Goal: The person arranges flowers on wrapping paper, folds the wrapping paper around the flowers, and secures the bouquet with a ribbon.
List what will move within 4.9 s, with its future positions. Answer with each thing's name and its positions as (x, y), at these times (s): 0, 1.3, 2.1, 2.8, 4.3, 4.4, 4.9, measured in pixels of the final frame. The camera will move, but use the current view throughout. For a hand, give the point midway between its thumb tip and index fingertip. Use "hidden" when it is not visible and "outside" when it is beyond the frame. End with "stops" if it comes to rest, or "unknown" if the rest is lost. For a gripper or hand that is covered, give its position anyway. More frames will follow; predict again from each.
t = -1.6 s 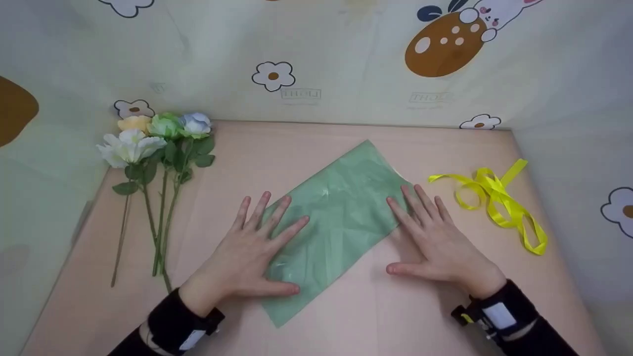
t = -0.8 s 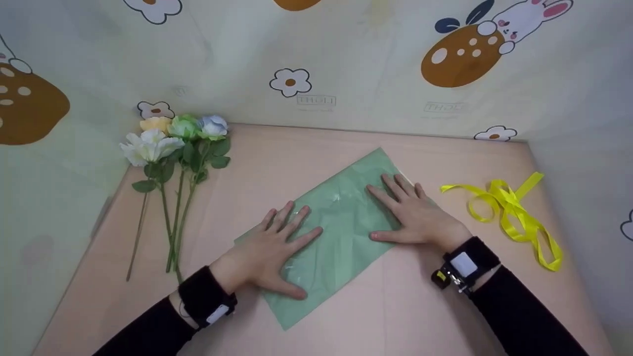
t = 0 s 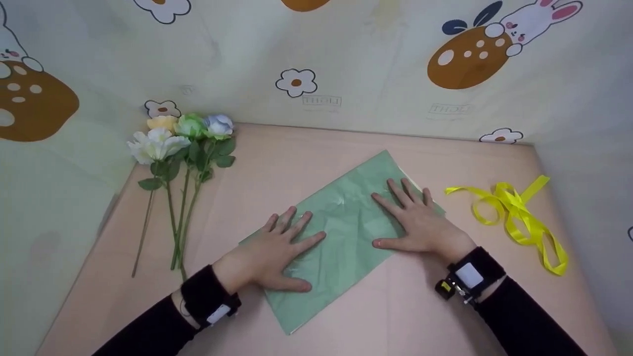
green and cream wrapping paper: (342, 237) (364, 243) (364, 244) (367, 245) (360, 239) (352, 239) (347, 239)
left hand: (312, 262) (326, 258) (319, 263) unknown

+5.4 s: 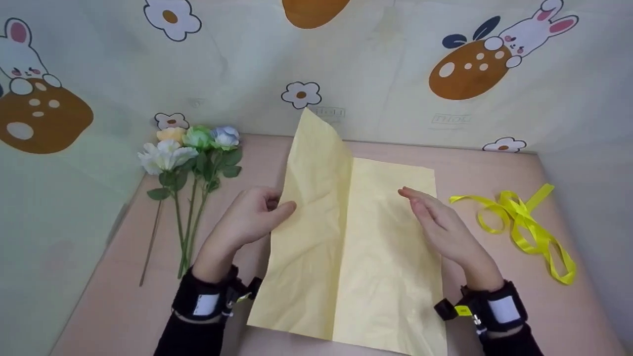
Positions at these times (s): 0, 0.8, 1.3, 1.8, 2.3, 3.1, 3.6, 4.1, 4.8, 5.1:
green and cream wrapping paper: (345, 245) (341, 244) (343, 244) (343, 243) (346, 243) (343, 248) (346, 251) (349, 251) (356, 257) (355, 258)
left hand: (289, 210) (270, 207) (308, 236) (312, 248) (311, 257) (302, 242) stops
right hand: (404, 200) (399, 231) (389, 229) (389, 231) (392, 238) (398, 274) (400, 262) (400, 254) (416, 277) (419, 270)

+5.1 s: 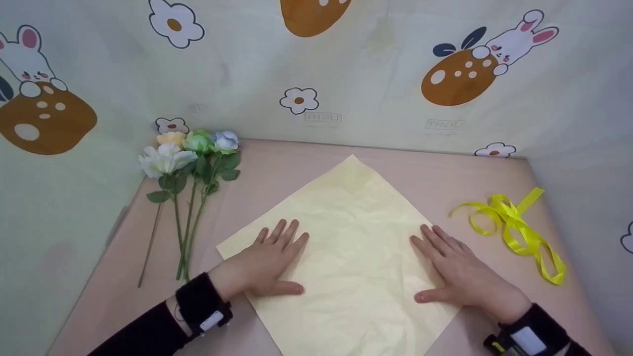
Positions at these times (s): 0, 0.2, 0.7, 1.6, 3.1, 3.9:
right hand: (413, 270) (414, 270) (408, 274) (397, 277) unknown

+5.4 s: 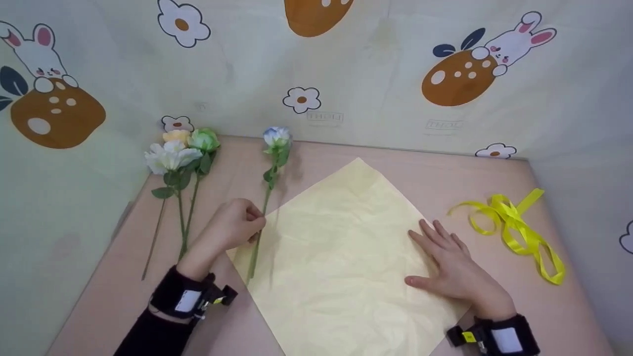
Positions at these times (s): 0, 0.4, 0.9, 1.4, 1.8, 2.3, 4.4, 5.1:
pale blue rose: (268, 196) (319, 199) (357, 194) (359, 198) stops
left hand: (259, 223) (310, 228) (348, 224) (349, 227) (350, 227) (357, 228) unknown

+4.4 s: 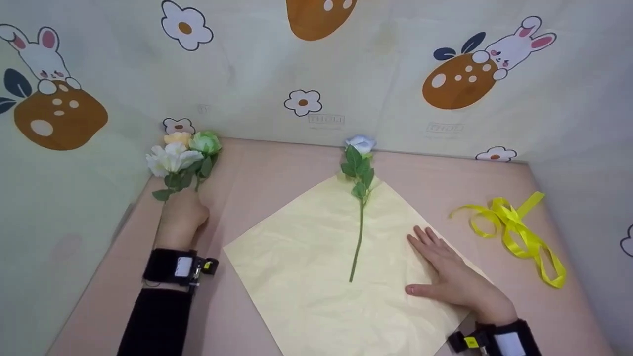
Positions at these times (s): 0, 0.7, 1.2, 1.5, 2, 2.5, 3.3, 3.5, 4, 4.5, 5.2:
green rose: hidden (195, 184) (196, 186) (202, 186) (239, 170) (323, 187) (345, 196) stops

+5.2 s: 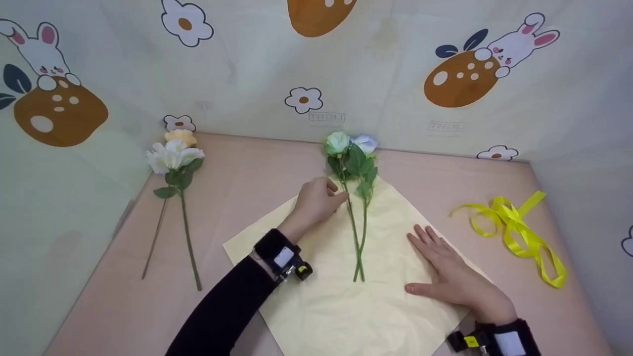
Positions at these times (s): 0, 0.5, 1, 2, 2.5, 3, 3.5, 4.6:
peach rose: (183, 200) (183, 200) (181, 195) (249, 188) (337, 202) (377, 204) (374, 208) (372, 210)
white flower with thin stem: (165, 201) (165, 201) (165, 201) (204, 176) (219, 190) stops
left hand: (334, 195) (200, 191) (170, 194) (247, 184) (335, 202) (369, 207) (367, 211) (320, 188)

